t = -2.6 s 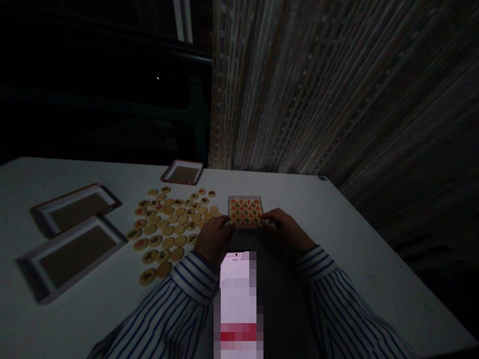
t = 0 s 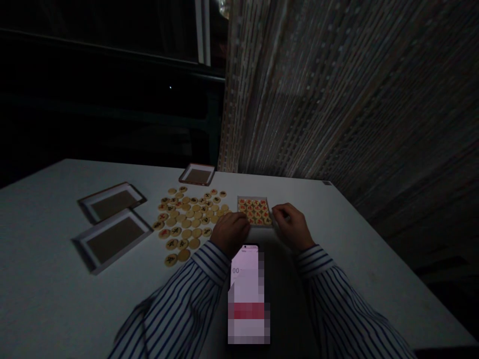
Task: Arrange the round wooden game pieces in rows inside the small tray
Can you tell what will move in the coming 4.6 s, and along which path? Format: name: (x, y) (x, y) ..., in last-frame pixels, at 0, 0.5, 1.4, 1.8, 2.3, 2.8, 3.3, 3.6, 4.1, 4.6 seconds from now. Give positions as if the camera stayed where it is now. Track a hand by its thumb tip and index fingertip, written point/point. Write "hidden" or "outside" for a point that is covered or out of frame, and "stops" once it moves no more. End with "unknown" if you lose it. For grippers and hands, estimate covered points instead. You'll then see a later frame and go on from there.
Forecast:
round wooden game piece: (171, 259) (171, 259) (171, 259) (171, 259) (171, 259) (170, 260) (160, 259) (158, 258) (160, 256) (173, 250)
left hand: (247, 225)/(249, 224) (234, 222)/(235, 222) (158, 244)/(161, 242) (168, 258)/(167, 252) (172, 264)/(169, 252) (170, 264)/(170, 253) (164, 261)/(164, 251) (162, 260)/(161, 249) (166, 259)/(165, 247) (177, 253)/(175, 241)
right hand: (275, 211)/(272, 213) (279, 211)/(274, 211) (233, 231)/(230, 233) (217, 239)/(213, 239) (218, 249)/(212, 244) (217, 250)/(212, 246) (218, 249)/(212, 244) (222, 243)/(216, 240) (234, 230)/(229, 227) (240, 225)/(236, 220)

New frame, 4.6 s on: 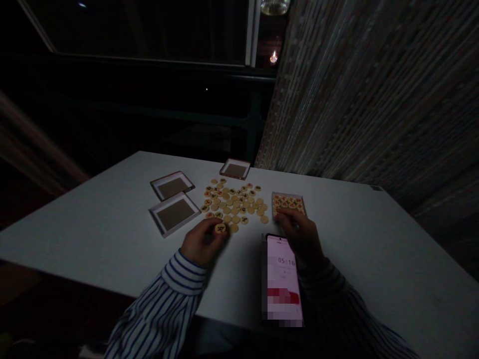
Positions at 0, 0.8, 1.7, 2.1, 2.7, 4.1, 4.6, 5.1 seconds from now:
round wooden game piece: (221, 228) (252, 208) (272, 206) (277, 209) (279, 210) (303, 209) (300, 214) (300, 215)
left hand: (224, 232)/(221, 223) (258, 215)/(252, 205) (277, 207)/(270, 203) (278, 207)/(272, 206) (278, 207)/(275, 209) (272, 217)/(277, 217) (273, 221)/(276, 219) (273, 222)/(276, 219)
right hand: (280, 217)/(276, 212) (285, 215)/(280, 211) (289, 213)/(284, 209) (284, 215)/(278, 211) (281, 217)/(279, 207) (302, 214)/(302, 208) (296, 219)/(297, 212) (296, 220)/(295, 213)

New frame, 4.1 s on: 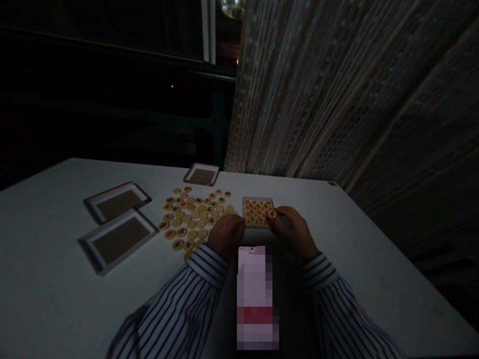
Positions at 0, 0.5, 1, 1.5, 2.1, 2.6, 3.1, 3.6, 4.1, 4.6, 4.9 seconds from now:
right hand: (271, 218)/(272, 211) (267, 223)/(268, 215) (267, 224)/(266, 217) (266, 224)/(266, 218) (266, 224)/(266, 218) (267, 224)/(266, 218) (267, 224)/(266, 218) (267, 224)/(265, 219) (267, 225)/(266, 218) (268, 225)/(267, 218) (273, 224)/(271, 217)

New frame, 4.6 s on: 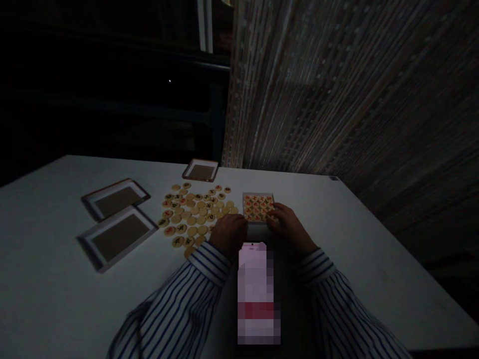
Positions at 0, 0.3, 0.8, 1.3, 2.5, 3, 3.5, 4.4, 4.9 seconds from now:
left hand: (245, 227)/(248, 224) (245, 227)/(248, 224) (245, 227)/(248, 224) (245, 228)/(248, 224) (211, 225)/(213, 225) (170, 233)/(173, 231) (176, 246)/(177, 238) (178, 247)/(179, 238) (175, 243)/(176, 232)
right hand: (269, 220)/(267, 214) (274, 220)/(272, 212) (274, 221)/(272, 213) (287, 209)/(285, 206) (269, 214)/(266, 214) (227, 225)/(222, 222) (213, 243)/(207, 237) (214, 245)/(209, 238) (217, 241)/(212, 235)

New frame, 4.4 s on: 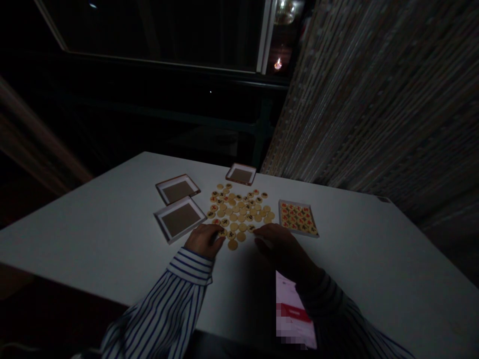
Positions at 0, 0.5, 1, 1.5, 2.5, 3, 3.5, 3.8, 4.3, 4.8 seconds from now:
round wooden game piece: (222, 232) (222, 230) (222, 227) (225, 226) (270, 219) (286, 213) (289, 218) (293, 223) stops
left hand: (222, 238)/(223, 230) (222, 234)/(223, 224) (223, 232)/(223, 219) (226, 231)/(227, 218) (271, 225)/(270, 212) (287, 219)/(288, 206) (290, 224)/(290, 213) (292, 228)/(293, 217) (292, 227)/(292, 220) unknown
right hand: (258, 242)/(252, 235) (262, 239)/(256, 232) (275, 232)/(269, 226) (296, 226)/(291, 224) (315, 223)/(308, 219) (315, 222)/(309, 220) (308, 224)/(302, 221) (301, 226)/(297, 223) (301, 226)/(297, 223) (297, 229)/(295, 221)

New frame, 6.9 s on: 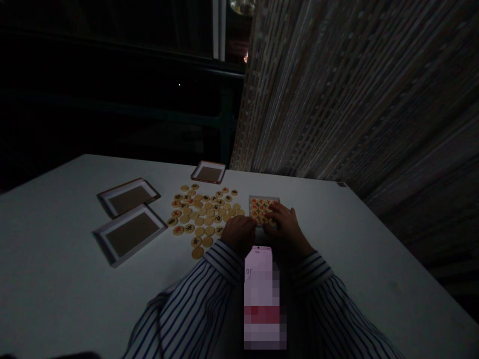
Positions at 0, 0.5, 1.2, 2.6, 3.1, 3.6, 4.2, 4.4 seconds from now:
left hand: (252, 230)/(256, 227) (252, 230)/(256, 228) (252, 230)/(256, 228) (225, 225)/(228, 222) (193, 237)/(196, 231) (190, 246)/(196, 238) stops
right hand: (266, 224)/(265, 217) (265, 223)/(264, 218) (267, 221)/(265, 213) (274, 221)/(268, 221) (257, 225)/(252, 224) (242, 234)/(235, 232) stops

